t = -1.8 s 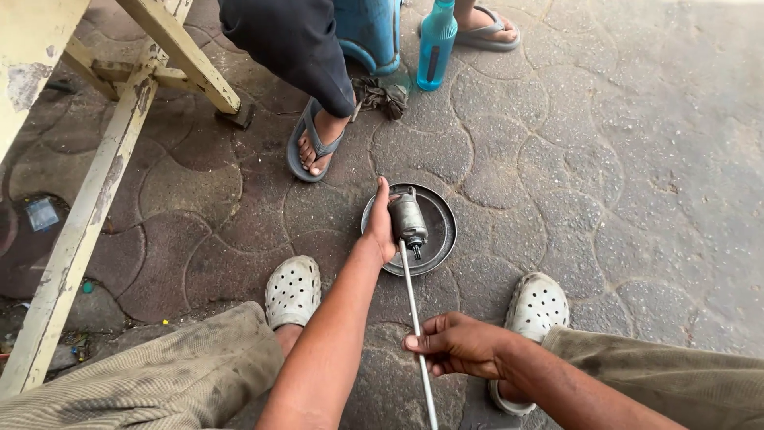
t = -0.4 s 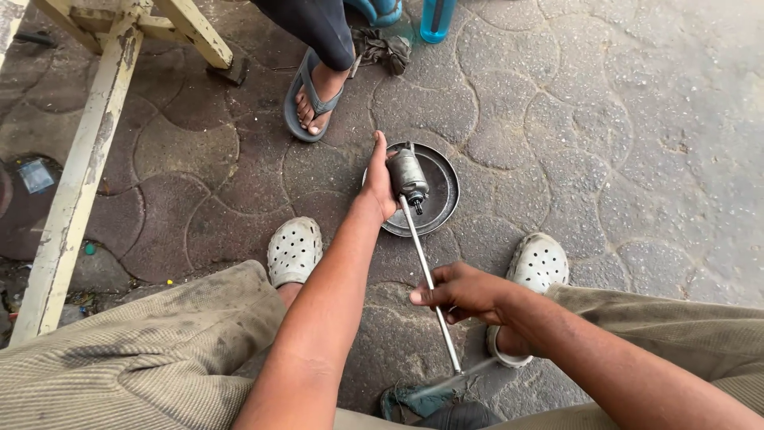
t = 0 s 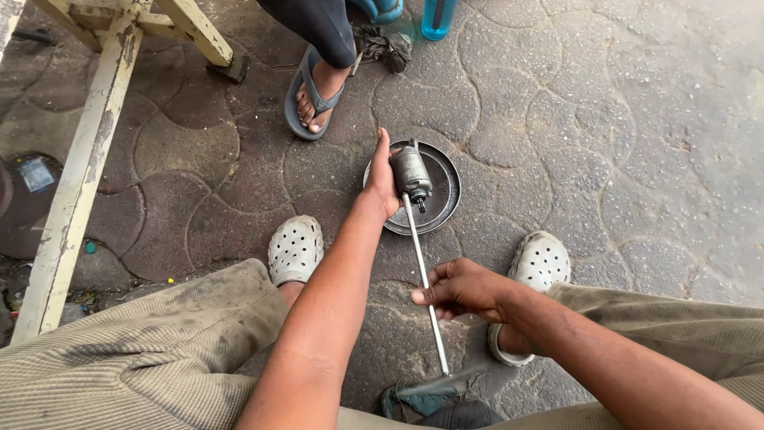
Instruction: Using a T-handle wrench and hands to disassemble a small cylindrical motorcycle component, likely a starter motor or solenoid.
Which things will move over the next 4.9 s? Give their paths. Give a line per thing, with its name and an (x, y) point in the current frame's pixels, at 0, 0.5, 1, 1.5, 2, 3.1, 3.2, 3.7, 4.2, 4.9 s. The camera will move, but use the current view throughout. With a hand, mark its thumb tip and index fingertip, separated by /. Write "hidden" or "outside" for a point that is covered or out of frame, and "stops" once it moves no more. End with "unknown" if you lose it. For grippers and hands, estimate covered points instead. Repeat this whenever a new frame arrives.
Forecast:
small cylindrical metal starter motor: (411, 173) (413, 175) (409, 173) (402, 178) (393, 177) (410, 175) (411, 175) (407, 169) (405, 167) (399, 170)
steel T-handle wrench: (426, 287) (431, 287) (454, 276) (477, 263) (442, 272) (450, 281) (444, 277) (433, 272) (430, 271) (435, 280)
left hand: (377, 128)/(404, 148) (379, 130)/(406, 150) (375, 131)/(402, 148) (370, 142)/(398, 155) (380, 141)/(398, 161) (411, 152)/(423, 161) (412, 152)/(425, 161) (404, 144)/(417, 153) (398, 142)/(417, 155) (391, 145)/(408, 157)
right hand: (418, 293)/(422, 296) (415, 276)/(419, 287) (441, 257)/(444, 273) (466, 243)/(471, 254) (432, 245)/(420, 256) (437, 275)/(438, 281) (437, 273)/(433, 279) (436, 285)/(424, 288) (441, 295)/(426, 295) (422, 297)/(420, 296)

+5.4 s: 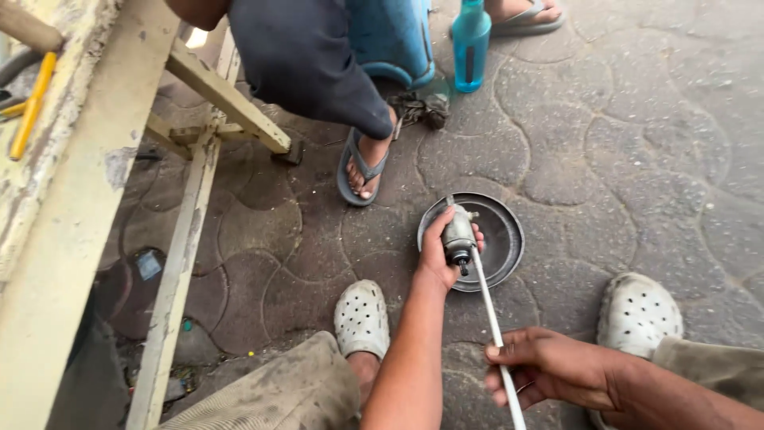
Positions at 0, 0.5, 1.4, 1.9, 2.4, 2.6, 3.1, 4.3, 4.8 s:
right hand: (486, 353)/(490, 363) (506, 345)/(499, 355) (502, 353)/(497, 364) (498, 356)/(493, 362) (498, 358)/(499, 363) (495, 345)/(493, 359) (495, 344)/(493, 360) (486, 340)/(483, 353) (491, 346)/(487, 354)

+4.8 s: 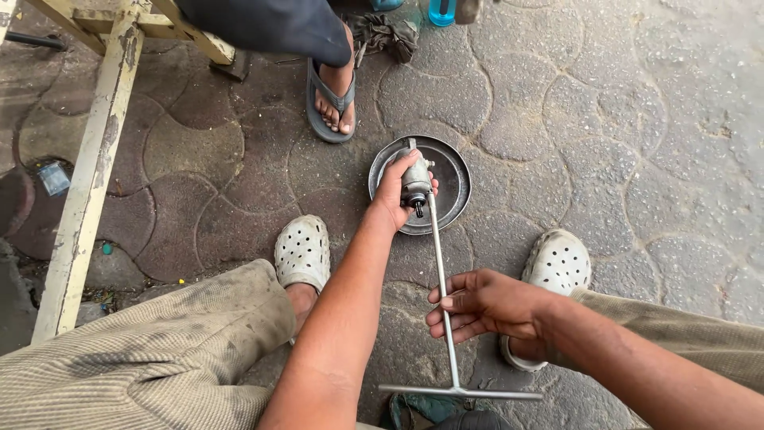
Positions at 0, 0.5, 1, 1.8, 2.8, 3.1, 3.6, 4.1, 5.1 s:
right hand: (444, 294)/(438, 301) (445, 294)/(445, 299) (439, 288)/(442, 299) (445, 293)/(441, 299) (441, 269)/(439, 295) (447, 258)/(435, 294) (448, 299)/(435, 294) (443, 276)/(438, 299) (449, 283)/(441, 301)

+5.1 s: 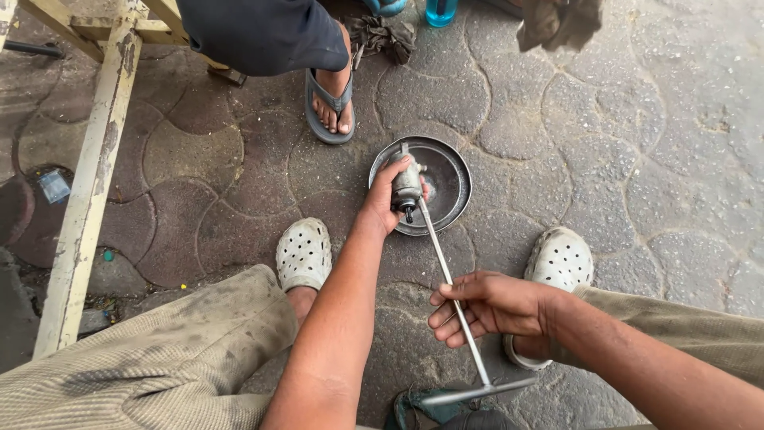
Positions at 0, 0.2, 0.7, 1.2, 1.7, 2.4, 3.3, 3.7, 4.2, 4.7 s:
steel T-handle wrench: (454, 294) (442, 294) (441, 293) (438, 294) (443, 294) (444, 294) (438, 294) (442, 294) (451, 294) (431, 292)
right hand: (444, 285)/(437, 304) (446, 302)/(429, 306) (433, 291)/(435, 302) (441, 302)/(430, 301) (437, 300)/(432, 304) (438, 292)/(432, 300) (440, 295)/(433, 297) (438, 295)/(434, 296) (441, 284)/(436, 302) (442, 293)/(425, 299)

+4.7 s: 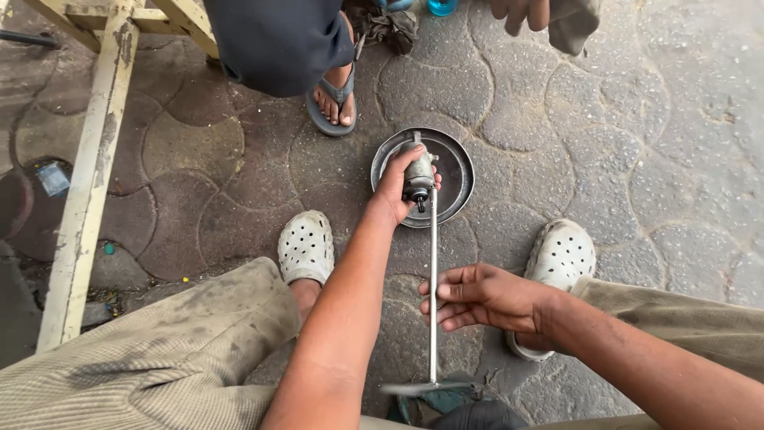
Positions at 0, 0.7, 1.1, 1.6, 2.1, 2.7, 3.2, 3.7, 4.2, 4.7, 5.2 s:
small cylindrical metal starter motor: (418, 172) (416, 176) (419, 175) (418, 159) (421, 146) (409, 158) (415, 155) (416, 156) (416, 148) stops
steel T-handle wrench: (433, 287) (459, 289) (448, 285) (482, 276) (483, 259) (444, 220) (431, 209) (440, 210) (701, 249) (450, 215) (431, 225)
left hand: (419, 147)/(424, 155) (418, 151)/(424, 158) (418, 150)/(425, 160) (397, 132)/(421, 142) (397, 118)/(421, 126) (375, 132)/(409, 138) (387, 130)/(410, 134) (388, 125)/(405, 132) (370, 131)/(413, 126) (367, 134)/(411, 128) (375, 128)/(417, 127)
right hand: (444, 288)/(426, 293) (445, 286)/(449, 295) (439, 285)/(445, 297) (515, 330)/(484, 299) (494, 322)/(495, 291) (458, 285)/(463, 273) (440, 272)/(446, 257) (435, 278)/(443, 265) (514, 272)/(546, 279) (439, 285)/(441, 279) (441, 287)/(445, 278)

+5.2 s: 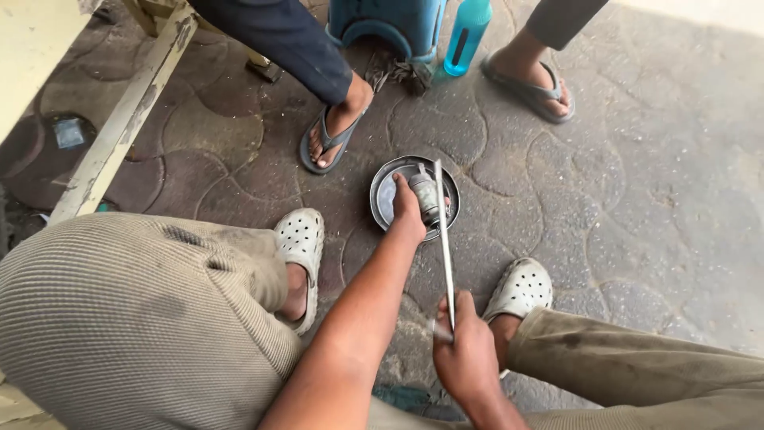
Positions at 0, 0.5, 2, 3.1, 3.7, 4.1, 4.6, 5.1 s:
small cylindrical metal starter motor: (426, 196) (428, 205) (442, 190) (442, 189) (440, 212) (439, 201) (436, 200) (432, 209)
steel T-handle wrench: (446, 254) (466, 229) (475, 215) (464, 231) (446, 255) (450, 248) (447, 251) (444, 260)
left hand: (398, 171)/(434, 179) (397, 176)/(435, 183) (414, 164)/(443, 168) (411, 170)/(447, 178) (410, 176)/(448, 187) stops
right hand: (446, 311)/(452, 303) (459, 308)/(470, 307) (465, 302)/(473, 295) (447, 309)/(456, 309) (444, 314)/(451, 309) (446, 318)/(450, 307) (439, 318)/(447, 309) (438, 321)/(446, 313)

